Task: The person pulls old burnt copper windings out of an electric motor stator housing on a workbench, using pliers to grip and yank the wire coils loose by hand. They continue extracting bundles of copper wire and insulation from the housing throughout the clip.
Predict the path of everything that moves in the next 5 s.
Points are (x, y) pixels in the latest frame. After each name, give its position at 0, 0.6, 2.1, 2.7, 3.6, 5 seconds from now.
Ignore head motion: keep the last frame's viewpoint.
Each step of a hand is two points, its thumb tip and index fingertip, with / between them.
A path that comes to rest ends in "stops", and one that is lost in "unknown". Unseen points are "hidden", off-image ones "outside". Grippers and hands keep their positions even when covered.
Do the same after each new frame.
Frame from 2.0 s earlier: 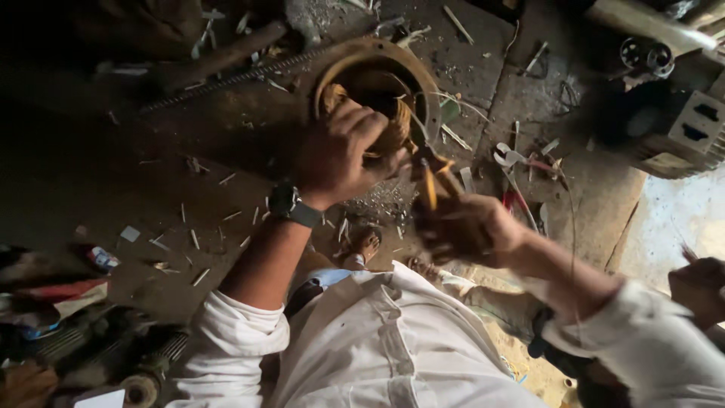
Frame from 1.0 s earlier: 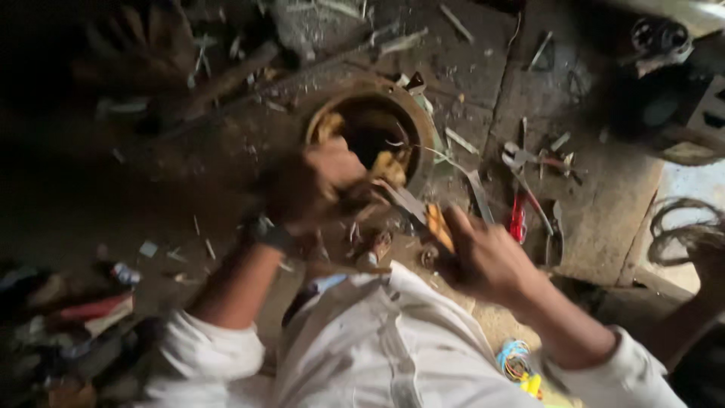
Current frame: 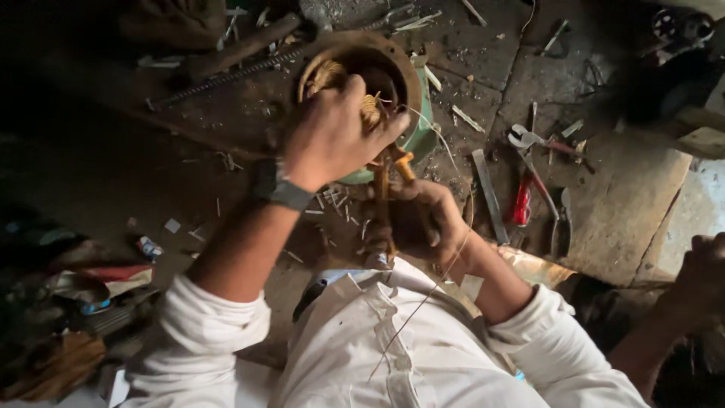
orange-handled pliers: (392, 181) (383, 184) (375, 185) (420, 260) (461, 235) (514, 240)
green motor stator housing: (365, 104) (355, 99) (347, 120) (354, 119) hidden hidden
burnt copper winding bundle: (369, 109) (369, 111) (361, 106) (344, 93) hidden hidden
left hand: (398, 120)/(362, 101) (392, 113)/(361, 121) (349, 132)/(337, 90) (330, 126)/(324, 118) unknown
right hand: (400, 194)/(369, 197) (400, 207)/(365, 199) (365, 241)/(421, 192) (410, 305)/(455, 279) (458, 275)/(479, 247) (508, 273)/(525, 246)

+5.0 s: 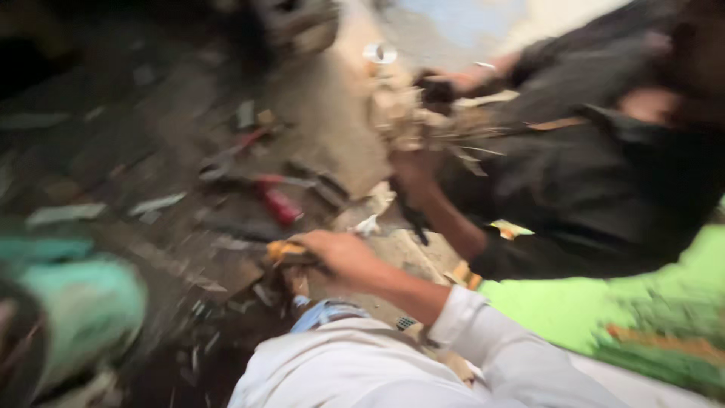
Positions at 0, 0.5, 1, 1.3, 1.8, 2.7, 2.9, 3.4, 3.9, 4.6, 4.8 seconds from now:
orange-handled pliers: (278, 249) (300, 247) (295, 259) (288, 248) (281, 246) (280, 248) (264, 243) (72, 294) (70, 302) (128, 257) (116, 271)
right hand: (303, 273)/(290, 243) (332, 278)/(318, 244) (326, 278)/(311, 251) (318, 269)/(299, 245) (299, 264)/(289, 241) (302, 265)/(299, 250) (288, 271)/(273, 250) (106, 285)/(122, 290) (114, 316)/(119, 337) (149, 274)/(127, 252) (118, 286)/(78, 263)

